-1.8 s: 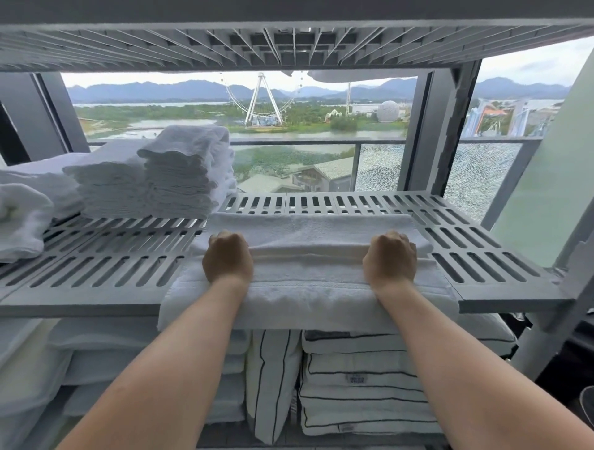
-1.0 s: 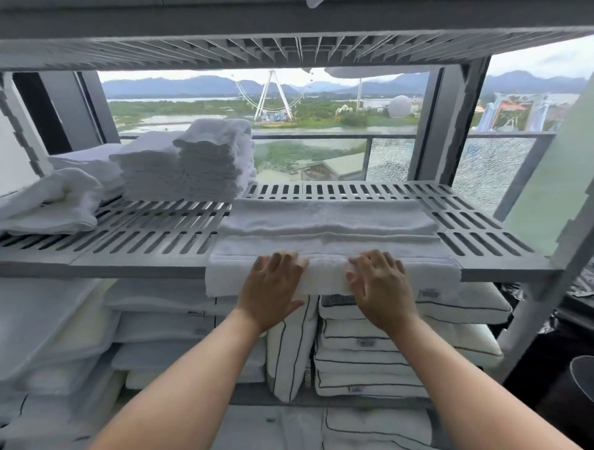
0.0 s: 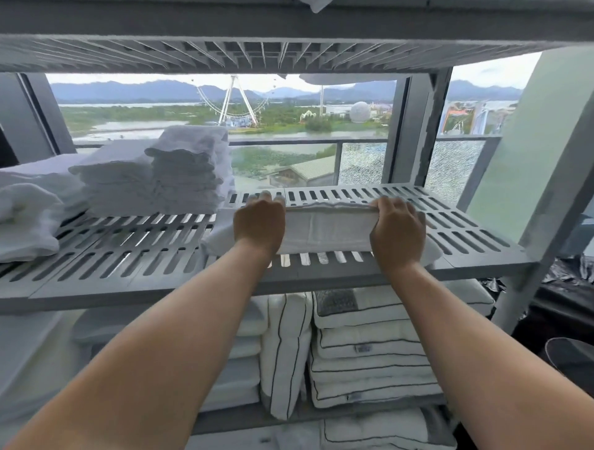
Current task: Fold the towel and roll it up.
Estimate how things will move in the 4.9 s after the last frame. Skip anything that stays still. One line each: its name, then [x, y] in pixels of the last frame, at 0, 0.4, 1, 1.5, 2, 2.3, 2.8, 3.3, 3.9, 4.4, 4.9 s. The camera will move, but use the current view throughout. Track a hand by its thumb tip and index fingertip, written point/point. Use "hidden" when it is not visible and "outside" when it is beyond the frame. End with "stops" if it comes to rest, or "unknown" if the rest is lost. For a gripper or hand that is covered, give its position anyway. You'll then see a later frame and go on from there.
white towel: [323, 229] [317, 227] [314, 231] [315, 230] [313, 232] [303, 234] [306, 230] [308, 226] [316, 224] [317, 222] [268, 216]
left hand: [264, 209]/[271, 205] [263, 203]/[269, 201] [283, 205]/[274, 215] [283, 206]/[274, 207] [329, 206]/[325, 209] [332, 214]/[326, 215] [347, 223]/[326, 215] [344, 222]/[325, 213] [342, 219]/[326, 211] [320, 220]/[312, 212] [223, 184]/[245, 200]
right hand: [390, 220]/[379, 207] [365, 202]/[358, 204] [328, 202]/[339, 212] [329, 201]/[340, 206] [375, 203]/[377, 201] [389, 216]/[409, 218] [391, 215]/[402, 222] [387, 211]/[398, 205] [370, 204]/[376, 206] [358, 200]/[374, 182] [251, 218]/[243, 204]

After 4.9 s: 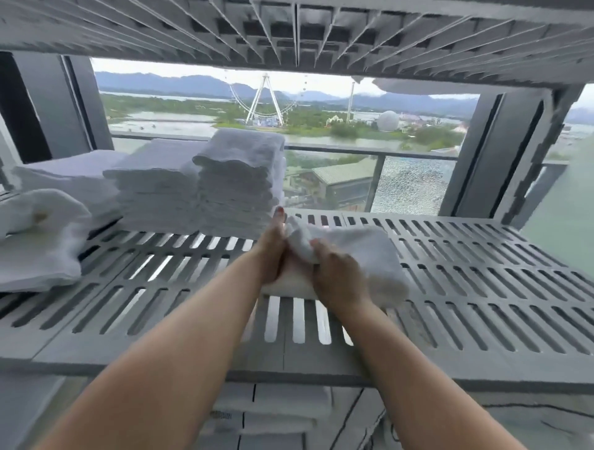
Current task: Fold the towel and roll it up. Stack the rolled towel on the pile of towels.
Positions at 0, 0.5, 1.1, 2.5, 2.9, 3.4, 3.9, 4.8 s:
white towel: [343, 258] [341, 262] [347, 265] [173, 175] [125, 140] [154, 119] [167, 135] [168, 134]
left hand: [290, 210]/[310, 230] [288, 230]/[298, 205] [316, 255]/[335, 239] [152, 208]/[126, 149] [100, 158]/[80, 113] [138, 129]/[118, 97] [156, 142]/[144, 138] [66, 159]/[74, 161]
right hand: [324, 260]/[313, 238] [295, 291]/[298, 258] [393, 279]/[374, 277] [191, 214]/[203, 151] [134, 167]/[143, 110] [164, 134]/[168, 91] [179, 141]/[184, 127] [65, 194]/[82, 194]

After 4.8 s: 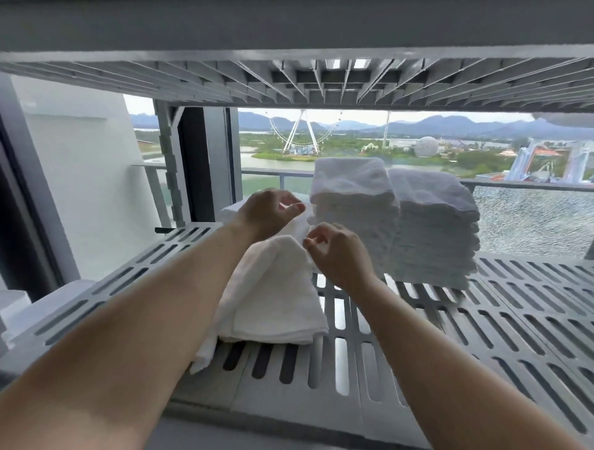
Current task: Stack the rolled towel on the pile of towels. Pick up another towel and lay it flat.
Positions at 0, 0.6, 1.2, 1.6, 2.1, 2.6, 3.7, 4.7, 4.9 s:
white towel: [271, 292] [240, 312] outside outside outside outside outside outside outside
left hand: [303, 205]/[297, 206] [259, 278]/[262, 244] [409, 300]/[403, 279] [585, 298]/[563, 276] outside outside outside/[585, 275] outside outside
right hand: [306, 240]/[312, 240] [299, 288]/[304, 292] [501, 327]/[517, 316] outside outside outside outside outside outside

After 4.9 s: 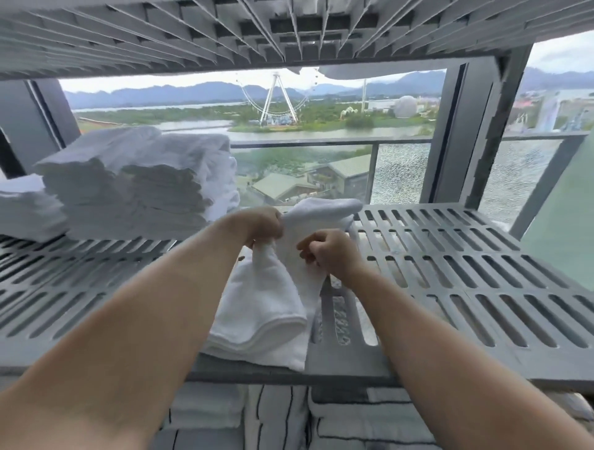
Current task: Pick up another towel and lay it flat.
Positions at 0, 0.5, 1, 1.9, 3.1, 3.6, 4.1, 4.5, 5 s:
white towel: [277, 283] [270, 283] [241, 312] [288, 305] [310, 251] [316, 261] [317, 254] [314, 246] [305, 263]
left hand: [275, 233]/[281, 235] [245, 220]/[249, 221] [227, 249]/[228, 246] [274, 269]/[296, 259] [266, 183]/[267, 180] [298, 211]/[293, 211] [288, 218]/[281, 223] [291, 244]/[286, 242] [285, 281]/[278, 257]
right hand: [316, 250]/[299, 249] [293, 283]/[294, 283] [269, 290]/[285, 307] [337, 258]/[340, 239] [359, 186]/[357, 184] [335, 207]/[340, 212] [337, 220]/[347, 208] [332, 237]/[345, 232] [333, 276]/[353, 257]

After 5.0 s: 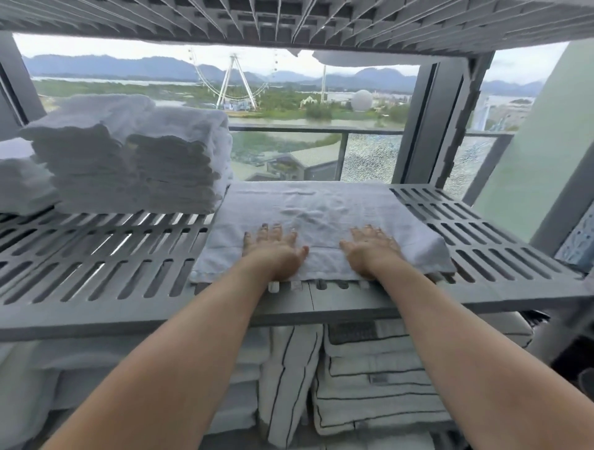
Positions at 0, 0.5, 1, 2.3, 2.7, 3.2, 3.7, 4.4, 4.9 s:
white towel: [317, 230] [323, 239] [340, 245] [353, 239] [336, 240] [330, 243] [347, 241] [348, 242] [336, 244]
left hand: [304, 244]/[291, 226] [312, 292]/[308, 278] [291, 280]/[305, 277] [291, 248]/[284, 241] [285, 207]/[286, 202] [277, 211]/[286, 214] [270, 251]/[289, 254] [287, 274]/[299, 268] [459, 275]/[450, 259]
right hand: [343, 240]/[355, 225] [359, 265]/[368, 272] [396, 310]/[377, 280] [450, 255]/[435, 251] [415, 210]/[408, 212] [409, 208]/[397, 208] [460, 248]/[436, 240] [473, 277]/[452, 252] [467, 275]/[465, 255]

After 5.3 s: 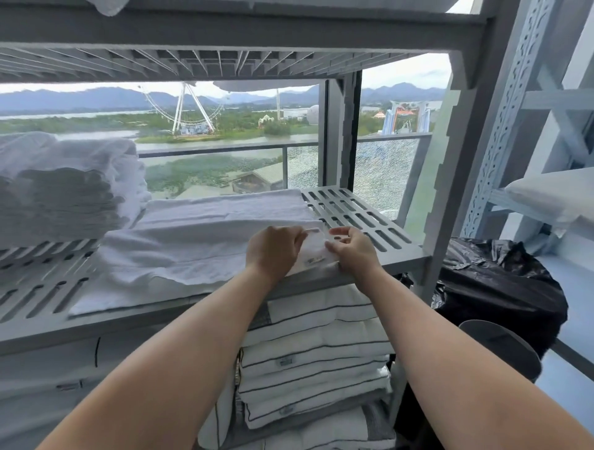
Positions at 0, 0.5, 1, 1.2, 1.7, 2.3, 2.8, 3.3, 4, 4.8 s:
left hand: [305, 230]/[299, 239] [313, 266]/[319, 263] [320, 267]/[325, 255] [323, 270]/[327, 256] [315, 272]/[309, 277] [204, 280]/[207, 263] [192, 281]/[194, 281] [196, 285]/[192, 281] [126, 279]/[138, 275] [76, 276]/[101, 273]
right hand: [326, 243]/[329, 234] [342, 260]/[333, 255] [343, 270]/[338, 265] [336, 259]/[336, 264] [342, 259]/[337, 262] [247, 261]/[234, 260] [239, 273]/[230, 270] [234, 274]/[234, 276] [229, 284]/[237, 290] [155, 256]/[164, 257]

